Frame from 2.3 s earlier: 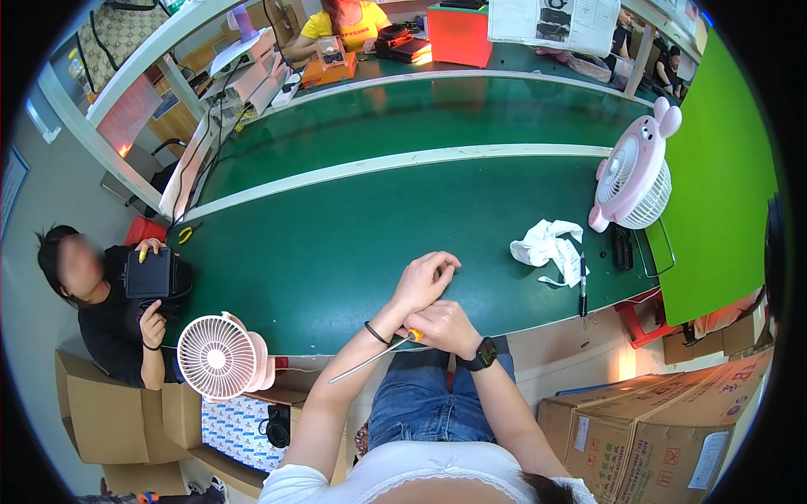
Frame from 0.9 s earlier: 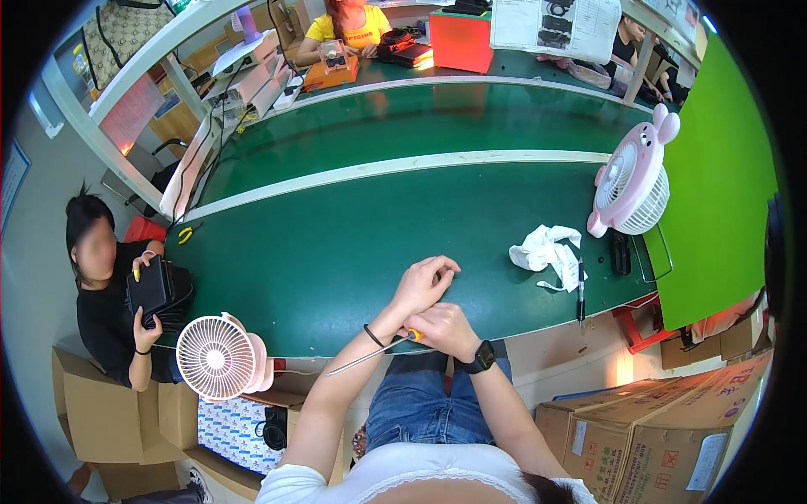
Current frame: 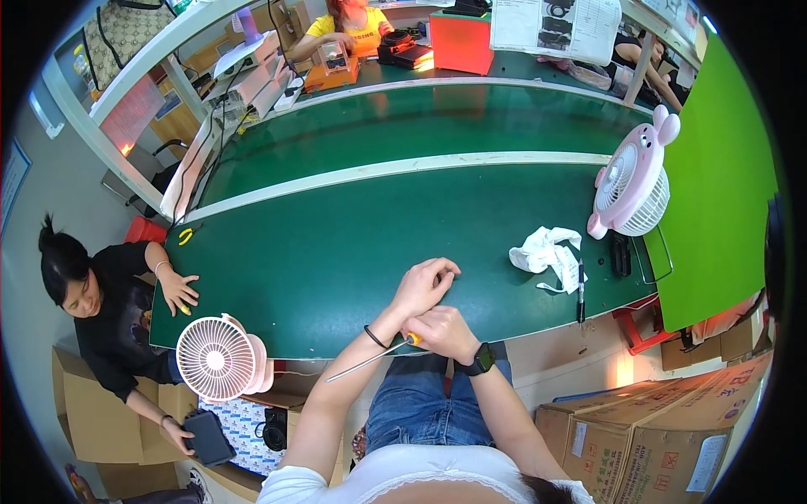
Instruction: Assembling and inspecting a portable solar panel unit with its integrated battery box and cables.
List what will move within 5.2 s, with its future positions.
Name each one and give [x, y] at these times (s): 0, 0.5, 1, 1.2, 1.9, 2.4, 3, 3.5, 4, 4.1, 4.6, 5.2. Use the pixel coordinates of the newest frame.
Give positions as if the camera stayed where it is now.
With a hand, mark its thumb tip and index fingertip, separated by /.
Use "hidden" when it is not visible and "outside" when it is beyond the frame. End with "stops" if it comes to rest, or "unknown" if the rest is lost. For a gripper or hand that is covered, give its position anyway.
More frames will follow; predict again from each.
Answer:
orange-handled long screwdriver: [402, 344] [406, 344] [403, 342] [404, 343] [404, 342] [440, 323] [511, 309] [557, 297] stops
left hand: [451, 274]/[454, 270] [451, 274]/[454, 270] [450, 274]/[454, 269] [450, 274]/[454, 270] [450, 274]/[454, 269] [454, 269]/[453, 266] [559, 469]/[600, 453] unknown
right hand: [410, 331]/[412, 329] [412, 330]/[413, 327] [410, 329]/[412, 326] [410, 329]/[413, 327] [411, 328]/[413, 327] [438, 298]/[449, 308] [518, 282]/[525, 296] [530, 280]/[535, 296] stops

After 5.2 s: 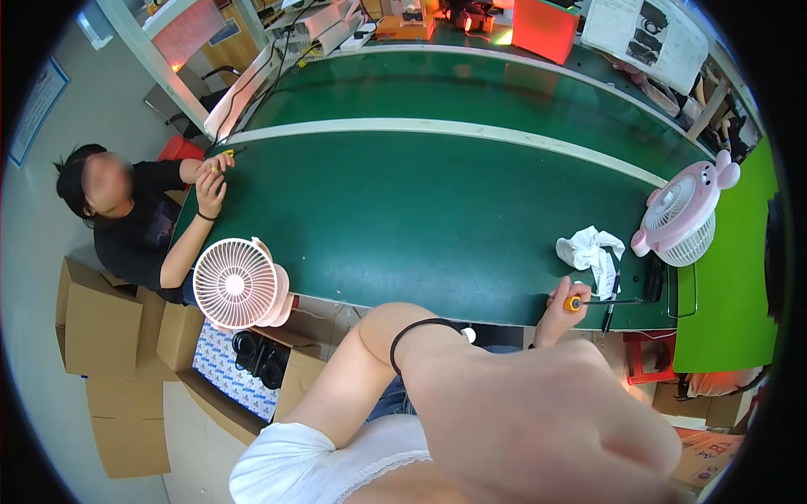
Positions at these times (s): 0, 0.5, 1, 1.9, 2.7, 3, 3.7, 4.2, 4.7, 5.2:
orange-handled long screwdriver: [586, 302] [586, 303] [584, 304] [584, 302] [579, 303] [581, 303] [587, 305] [583, 315] [585, 335] [582, 310]
black battery box with solar panel: [401, 55] [401, 55] [401, 55] [401, 55] [401, 55] [401, 55] [401, 55] [401, 55] [401, 55] [394, 83]
right hand: [565, 275]/[567, 293] [565, 275]/[568, 292] [564, 277]/[565, 294] [561, 274]/[564, 291] [559, 274]/[562, 291] [562, 277]/[565, 294] [565, 277]/[568, 294] [566, 284]/[568, 301] [564, 313]/[570, 324] [566, 287]/[570, 306]

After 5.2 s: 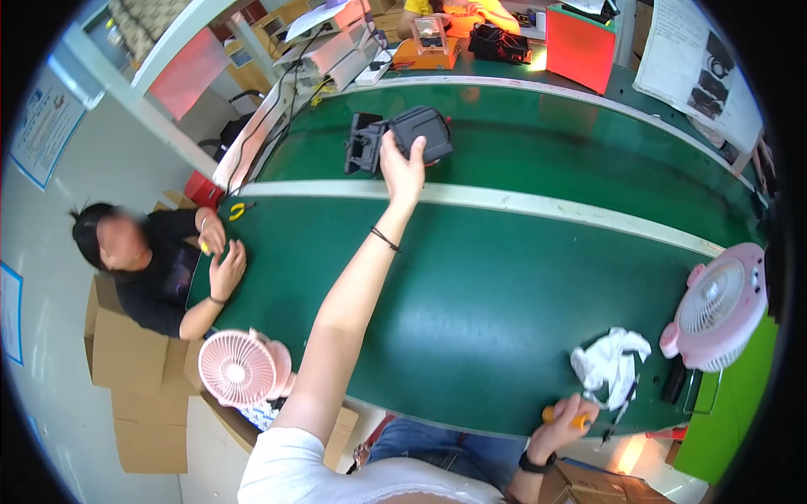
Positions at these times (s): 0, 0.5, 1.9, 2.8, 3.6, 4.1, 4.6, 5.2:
orange-handled long screwdriver: [585, 421] [561, 410] [570, 403] [569, 407] [537, 406] [532, 370] [508, 420] [537, 329]
black battery box with solar panel: [406, 139] [408, 301] [504, 355] [487, 356] [445, 377] [433, 366] [426, 379] [429, 381]
coiled black cable: hidden hidden [486, 364] [345, 325] stops
left hand: [421, 139]/[396, 130] [469, 329]/[462, 298] [462, 381]/[457, 349] [438, 429]/[466, 439] [426, 414]/[427, 414] [366, 349]/[359, 345] [441, 416]/[439, 378] [421, 425]/[445, 414]
right hand: [576, 394]/[574, 414] [538, 397]/[540, 407] [545, 388]/[561, 375] [543, 394]/[556, 383] [492, 404]/[511, 398] [489, 370]/[510, 366] [476, 417]/[491, 412] [507, 330]/[522, 298]

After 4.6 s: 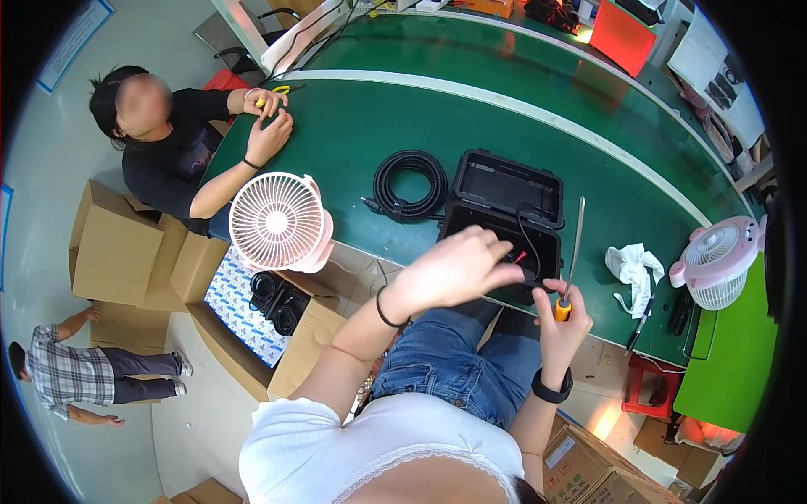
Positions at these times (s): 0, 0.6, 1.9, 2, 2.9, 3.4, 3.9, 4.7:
orange-handled long screwdriver: [566, 292] [590, 211] [601, 253] [601, 256] [575, 269] stops
black battery box with solar panel: [503, 232] [498, 242] [525, 232] [524, 233] [519, 228] [519, 223] stops
left hand: [510, 277]/[506, 241] [474, 302]/[506, 283] [487, 279]/[497, 253] [482, 277]/[485, 246] [485, 248]/[460, 221] [486, 244]/[471, 208] [492, 242]/[486, 225] [483, 238]/[469, 220]
right hand: [537, 287]/[549, 284] [568, 203]/[575, 186] [577, 239]/[581, 227] [580, 241]/[584, 228] [538, 265]/[568, 243] [540, 263]/[568, 241] [544, 262]/[573, 238] [539, 261]/[573, 235]

